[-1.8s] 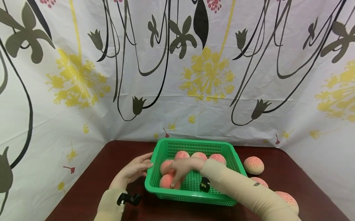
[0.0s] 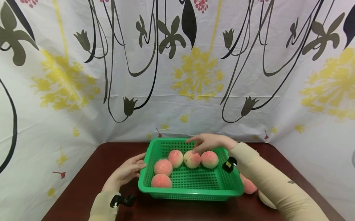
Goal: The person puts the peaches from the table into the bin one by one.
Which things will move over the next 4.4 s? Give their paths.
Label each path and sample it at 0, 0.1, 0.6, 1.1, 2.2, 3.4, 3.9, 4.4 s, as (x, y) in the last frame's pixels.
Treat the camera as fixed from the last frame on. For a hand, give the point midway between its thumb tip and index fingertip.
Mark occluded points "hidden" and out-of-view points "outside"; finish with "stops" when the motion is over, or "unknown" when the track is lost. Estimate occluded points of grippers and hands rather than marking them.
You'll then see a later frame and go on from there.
pink and yellow peach: (244, 161) (244, 161) (244, 161) (244, 161) (245, 161) (247, 158) (245, 150) (240, 143)
right hand: (192, 148) (200, 143) (233, 142) (242, 154) (243, 158) (246, 155) (244, 148) (238, 140)

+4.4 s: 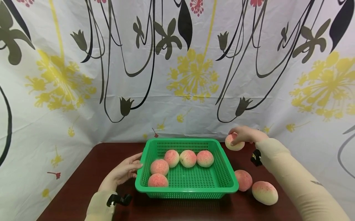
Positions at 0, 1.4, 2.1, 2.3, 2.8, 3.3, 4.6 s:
pink and yellow peach: (235, 142) (205, 148) (189, 159) (187, 162) (180, 168) (179, 170) (177, 172)
right hand: (232, 139) (202, 147) (188, 157) (184, 161) (177, 169) (176, 172) (176, 173)

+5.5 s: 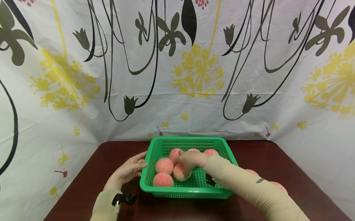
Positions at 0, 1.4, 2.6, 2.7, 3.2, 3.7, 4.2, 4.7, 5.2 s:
pink peach: (251, 173) (251, 173) (252, 180) (252, 180) (252, 176) (253, 167) (254, 159) (249, 151) (236, 147)
right hand: (182, 172) (248, 166) (249, 178) (249, 178) (249, 174) (251, 164) (251, 155) (246, 147) (233, 143)

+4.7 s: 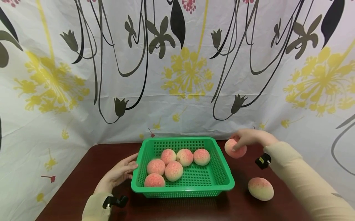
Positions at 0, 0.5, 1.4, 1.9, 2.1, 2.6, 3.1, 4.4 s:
pink peach: (235, 148) (223, 145) (199, 156) (193, 167) (192, 170) (190, 176) (189, 179) (186, 180)
right hand: (234, 145) (222, 142) (196, 152) (190, 164) (189, 167) (190, 175) (190, 178) (182, 172)

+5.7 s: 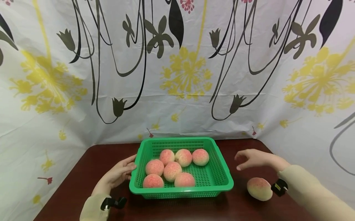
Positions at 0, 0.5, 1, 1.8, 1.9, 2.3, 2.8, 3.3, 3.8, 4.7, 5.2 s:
pale yellow peach with pink blush: (260, 189) (260, 189) (260, 189) (260, 188) (261, 187) (259, 180) (253, 168) (239, 158) (219, 152) (203, 159) (202, 165)
right hand: (239, 165) (251, 183) (254, 190) (256, 190) (256, 189) (255, 183) (248, 170) (234, 159) (216, 153) (200, 162) (200, 169)

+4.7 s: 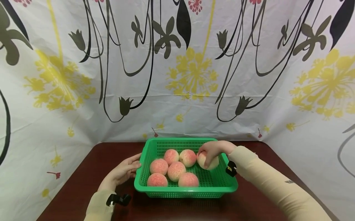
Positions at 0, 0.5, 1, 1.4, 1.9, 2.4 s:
pale yellow peach with pink blush: (208, 160) (207, 166) (206, 170) (207, 172) stops
right hand: (204, 163) (204, 170) (206, 174) (207, 176) (206, 177) (204, 179)

